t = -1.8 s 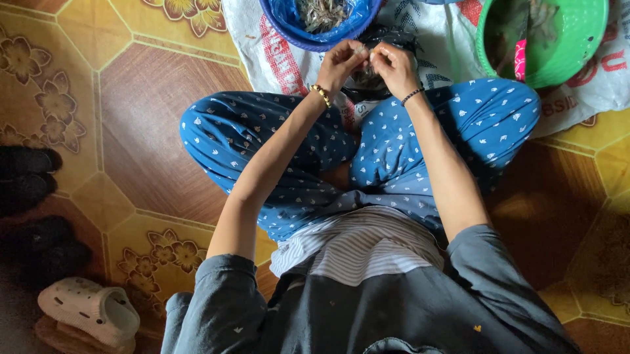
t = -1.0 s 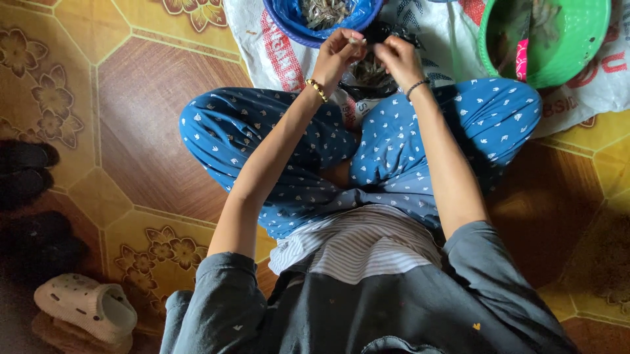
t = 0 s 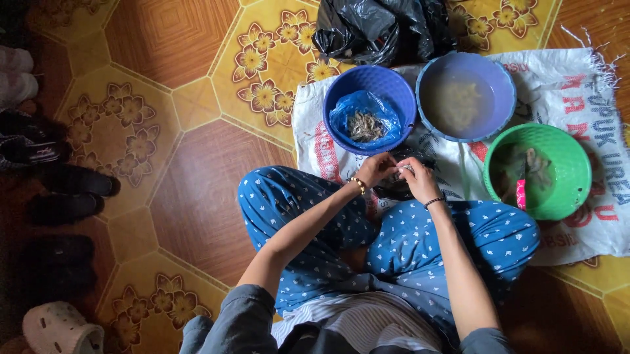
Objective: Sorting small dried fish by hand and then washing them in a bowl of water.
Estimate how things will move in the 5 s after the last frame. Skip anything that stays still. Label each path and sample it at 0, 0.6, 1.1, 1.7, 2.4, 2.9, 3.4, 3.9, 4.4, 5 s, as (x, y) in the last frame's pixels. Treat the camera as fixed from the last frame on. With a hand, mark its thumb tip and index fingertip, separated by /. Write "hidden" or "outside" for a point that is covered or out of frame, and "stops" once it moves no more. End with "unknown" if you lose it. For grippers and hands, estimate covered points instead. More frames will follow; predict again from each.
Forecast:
small pale fish: (402, 168) (397, 167) (392, 161) (387, 156) (391, 152) hidden hidden hidden hidden hidden
left hand: (398, 170)/(396, 164) (396, 172)/(394, 167) (397, 163)/(394, 162) (393, 158)/(391, 157) (393, 153)/(396, 154) (399, 166)/(401, 165) (399, 168)/(402, 167) (397, 166)/(401, 164) (398, 167)/(402, 164) (407, 168)/(407, 156)
right hand: (401, 170)/(399, 166) (398, 167)/(397, 166) (397, 168)/(396, 168) (406, 172)/(404, 164) (413, 166)/(412, 164) unknown

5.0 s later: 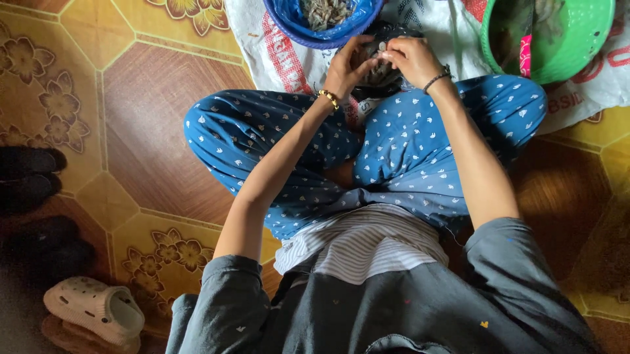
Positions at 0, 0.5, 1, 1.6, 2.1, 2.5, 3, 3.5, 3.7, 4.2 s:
small pale fish: (380, 52) (373, 59) (366, 63) (365, 64) (369, 65) (370, 50) (368, 42) (367, 46) hidden hidden
left hand: (377, 61)/(375, 44) (369, 64)/(369, 59) (367, 69)/(365, 65) (365, 64)/(364, 63) (368, 68)/(367, 65) (371, 52)/(374, 53) (365, 42)/(370, 42) (367, 46)/(371, 48) (368, 56)/(369, 48) (374, 58)/(369, 56)
right hand: (387, 54)/(388, 59) (377, 69)/(377, 57) (370, 64)/(371, 62) (368, 68)/(370, 64) (372, 68)/(375, 65) (379, 53)/(381, 57) (390, 48)/(390, 52) (391, 56)/(390, 66) (386, 60)/(383, 55) (379, 50)/(380, 50)

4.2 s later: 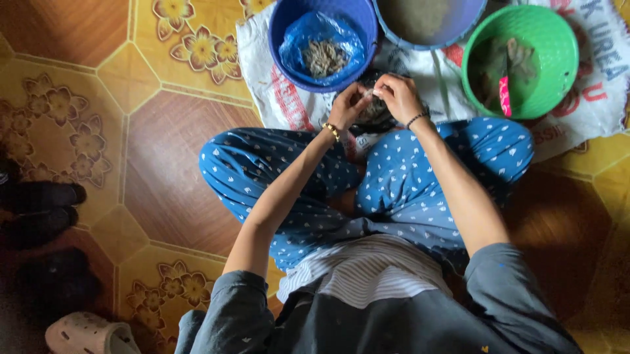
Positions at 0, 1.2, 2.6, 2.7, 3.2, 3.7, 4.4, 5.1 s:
small pale fish: (370, 91) (363, 92) (352, 85) (354, 85) hidden hidden hidden hidden
left hand: (372, 98)/(367, 96) (368, 94)/(363, 94) (354, 85)/(355, 85) (355, 86)/(357, 85) (357, 95)/(360, 85) (357, 93)/(360, 85) (362, 100)/(362, 97) (365, 103)/(363, 99)
right hand: (376, 91)/(376, 91) (371, 98)/(371, 105) (386, 97)/(384, 95) (385, 94)/(385, 92) (373, 90)/(372, 88) (376, 90)/(374, 90) (370, 88)/(371, 87) (372, 92)/(367, 91)

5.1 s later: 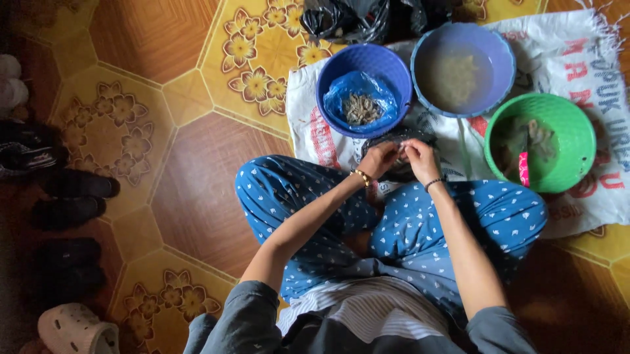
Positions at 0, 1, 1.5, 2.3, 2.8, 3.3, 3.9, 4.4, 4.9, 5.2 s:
small pale fish: hidden hidden hidden (392, 134) (401, 155) (402, 162) (390, 148) (393, 155) hidden hidden

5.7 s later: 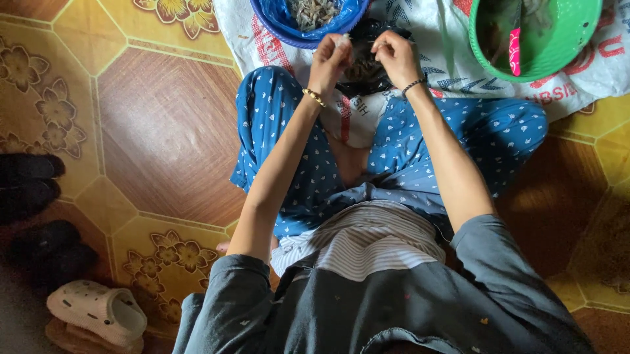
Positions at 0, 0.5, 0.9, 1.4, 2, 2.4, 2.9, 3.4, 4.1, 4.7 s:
small pale fish: (343, 40) (350, 56) hidden hidden hidden hidden hidden hidden hidden hidden
small pale fish: hidden hidden (369, 46) (355, 50) (349, 49) hidden hidden hidden hidden hidden
small pale fish: hidden hidden hidden hidden hidden hidden hidden (352, 61) (348, 58) outside
left hand: (346, 42)/(347, 43) (357, 60)/(353, 59) (347, 49)/(350, 48) (358, 57)/(355, 52) (350, 45)/(353, 47) (354, 33)/(356, 35) (357, 67)/(354, 61) (356, 65)/(352, 62) (352, 58)/(350, 58) outside
right hand: (378, 49)/(372, 52) (369, 84)/(374, 77) (372, 48)/(372, 48) (367, 51)/(363, 46) (370, 52)/(369, 48) (373, 60)/(366, 60) (361, 69)/(364, 65) (360, 61)/(358, 61) (357, 65)/(358, 69) (366, 62)/(366, 69)

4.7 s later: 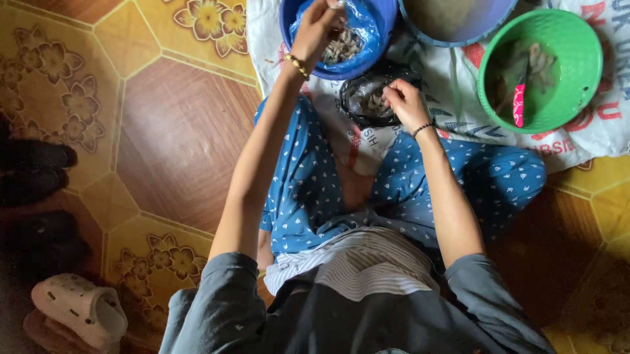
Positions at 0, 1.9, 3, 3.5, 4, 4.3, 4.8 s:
left hand: (337, 10)/(343, 9) (411, 44)/(410, 41) (368, 86)/(377, 67) (374, 89)/(375, 87) (373, 95)/(373, 92) (372, 91)/(369, 87) (370, 91)/(368, 89)
right hand: (387, 90)/(386, 96) (411, 86)/(404, 82) (396, 83)/(389, 83) (390, 85)/(387, 87) (377, 89)/(377, 92) stops

